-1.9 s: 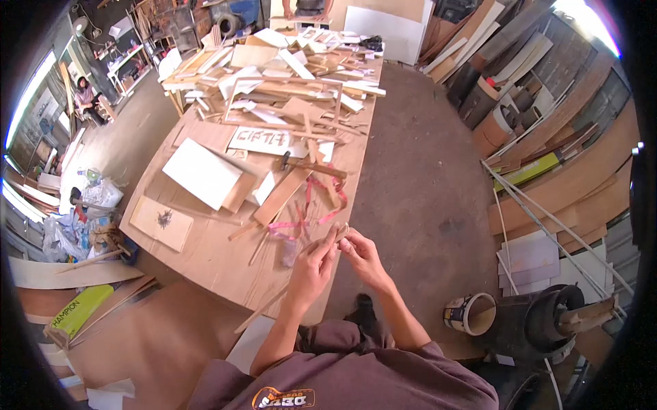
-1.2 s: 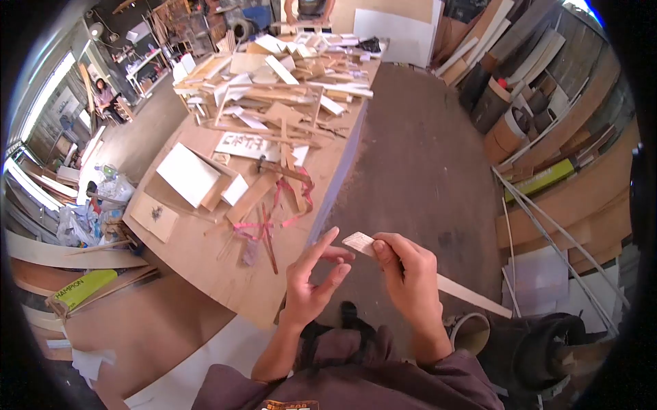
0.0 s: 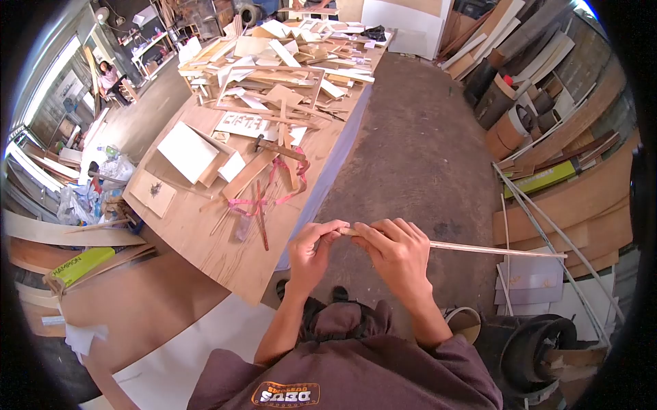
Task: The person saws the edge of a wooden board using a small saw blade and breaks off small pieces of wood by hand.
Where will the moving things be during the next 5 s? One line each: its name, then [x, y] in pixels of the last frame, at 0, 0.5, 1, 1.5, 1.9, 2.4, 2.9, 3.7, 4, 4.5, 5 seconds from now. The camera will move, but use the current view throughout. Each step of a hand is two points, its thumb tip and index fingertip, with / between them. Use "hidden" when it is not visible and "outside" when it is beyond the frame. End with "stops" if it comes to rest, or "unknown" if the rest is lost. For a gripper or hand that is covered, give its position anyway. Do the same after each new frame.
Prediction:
long thin wooden strip: [448, 246] [438, 254] [329, 266] [248, 251] [244, 245] [236, 245] [193, 222] [230, 238] [236, 250] [248, 254] [247, 255]
small reddish saw blade: [262, 216] [262, 216] [262, 216] [262, 216] [262, 216] [262, 216] [262, 216] [277, 202] [294, 211] [309, 220] [306, 218]
left hand: [335, 232]/[341, 223] [329, 230]/[333, 219] [245, 220]/[251, 210] [195, 222]/[199, 213] [194, 233]/[200, 223] [190, 219]/[199, 215] [183, 183]/[190, 182] [248, 217]/[250, 207] [269, 233]/[274, 217] [292, 235]/[298, 226] [295, 234]/[298, 228]
right hand: [359, 243]/[361, 227] [346, 237]/[346, 225] [260, 220]/[266, 214] [200, 222]/[205, 214] [195, 228]/[201, 224] [198, 223]/[203, 219] [212, 205]/[215, 201] [270, 223]/[273, 221] [288, 233]/[289, 234] [305, 239]/[302, 241] [301, 234]/[298, 240]

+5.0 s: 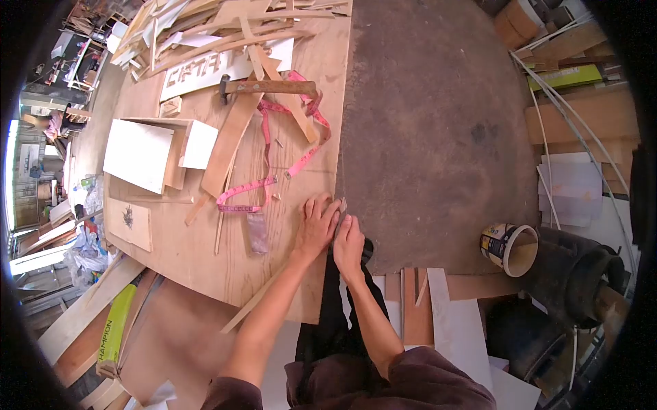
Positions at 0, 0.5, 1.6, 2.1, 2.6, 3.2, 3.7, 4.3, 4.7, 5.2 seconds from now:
long thin wooden strip: [277, 277] [278, 274] [343, 205] [270, 278] [273, 274] [272, 276] [273, 275] [233, 321] stops
small reddish saw blade: [344, 184] [343, 182] [353, 179] [339, 176] [340, 186] [337, 173] [333, 173] [337, 176] [341, 195] [335, 173]

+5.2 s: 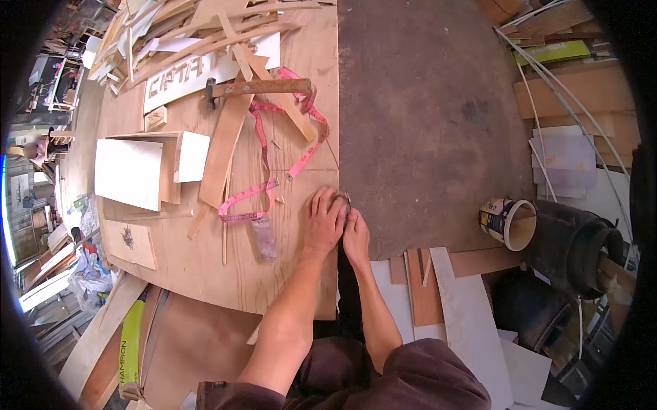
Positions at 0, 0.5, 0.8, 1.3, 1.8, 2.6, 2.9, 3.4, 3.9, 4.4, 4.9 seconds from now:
long thin wooden strip: [255, 335] [256, 335] [281, 289] [283, 286] [283, 280] [283, 284] [283, 285] [283, 286] [280, 293] stops
small reddish saw blade: [338, 171] [347, 197] [347, 192] [346, 186] [349, 193] [350, 197] [353, 210] [350, 194] [352, 209] [360, 217] [348, 180]
right hand: [356, 214]/[349, 217] [355, 226]/[350, 231] [355, 222]/[350, 229] [355, 219]/[350, 218] [355, 222]/[348, 226] [356, 235]/[350, 237] [359, 241]/[353, 241] [352, 224]/[352, 229] [357, 246]/[356, 250] [367, 249]/[366, 257] [354, 205]/[348, 210]

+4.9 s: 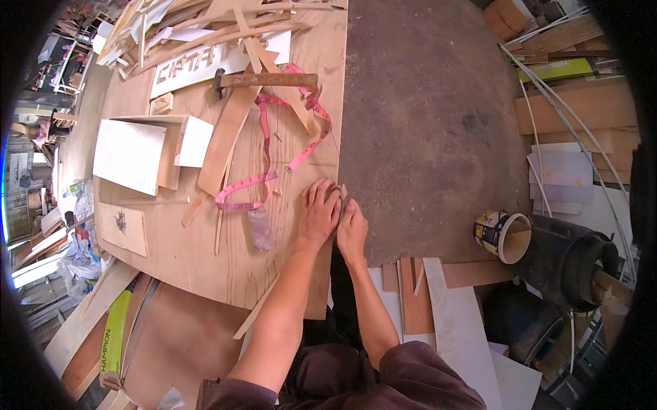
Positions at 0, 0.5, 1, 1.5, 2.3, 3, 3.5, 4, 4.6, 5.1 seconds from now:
long thin wooden strip: [271, 287] [278, 268] [276, 265] [269, 266] [247, 287] [228, 304] stops
small reddish saw blade: [347, 176] [349, 176] [352, 166] [353, 179] [353, 195] [354, 194] [352, 173] [351, 207] [353, 195] [353, 195]
right hand: [352, 201]/[345, 206] [352, 206]/[345, 213] [354, 203]/[344, 209] [360, 208]/[347, 222] [353, 226]/[342, 239] [357, 225]/[344, 238] [356, 207]/[344, 223] [353, 238]/[344, 253] [353, 221]/[345, 242] [354, 225]/[345, 247]

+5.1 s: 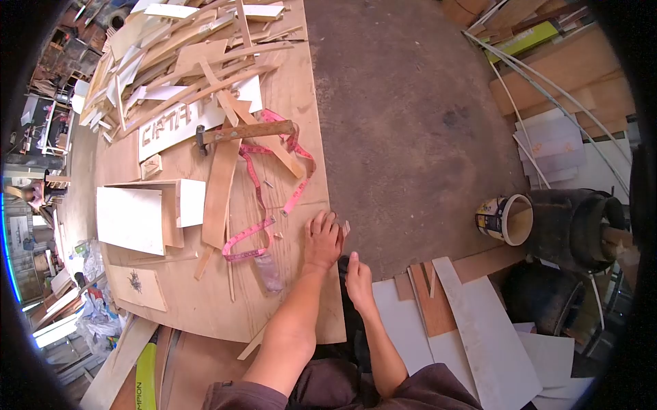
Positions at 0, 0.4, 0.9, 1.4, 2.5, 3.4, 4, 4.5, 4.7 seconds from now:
small reddish saw blade: [348, 225] [346, 220] [345, 216] [348, 226] [348, 222] [346, 222] [347, 224] [345, 213] [348, 231]
right hand: [353, 253]/[350, 274] [352, 243]/[348, 264] [349, 237]/[343, 253] [354, 249]/[348, 265] [354, 244]/[348, 262] [356, 248]/[352, 262] [354, 250]/[348, 270] [350, 235]/[346, 251] [351, 253]/[349, 268]

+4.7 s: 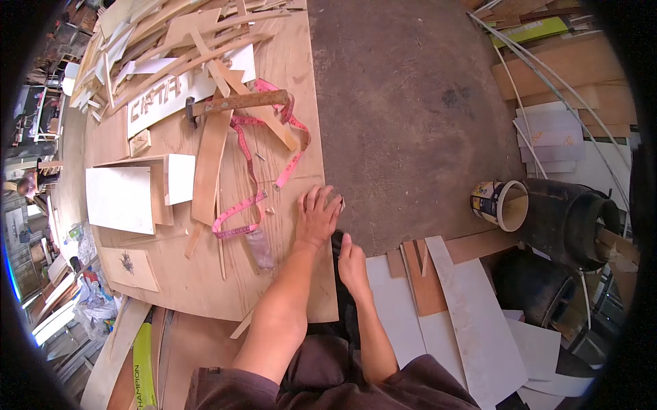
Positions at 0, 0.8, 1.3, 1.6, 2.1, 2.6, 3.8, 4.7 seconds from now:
small reddish saw blade: [343, 207] [341, 191] [340, 188] [341, 197] [344, 207] [343, 194] [337, 174] [343, 212]
right hand: [346, 231]/[343, 246] [344, 212]/[340, 230] [346, 210]/[341, 227] [346, 220]/[342, 239] [350, 232]/[342, 251] [348, 215]/[342, 232] [347, 203]/[338, 220] [344, 234]/[340, 248]

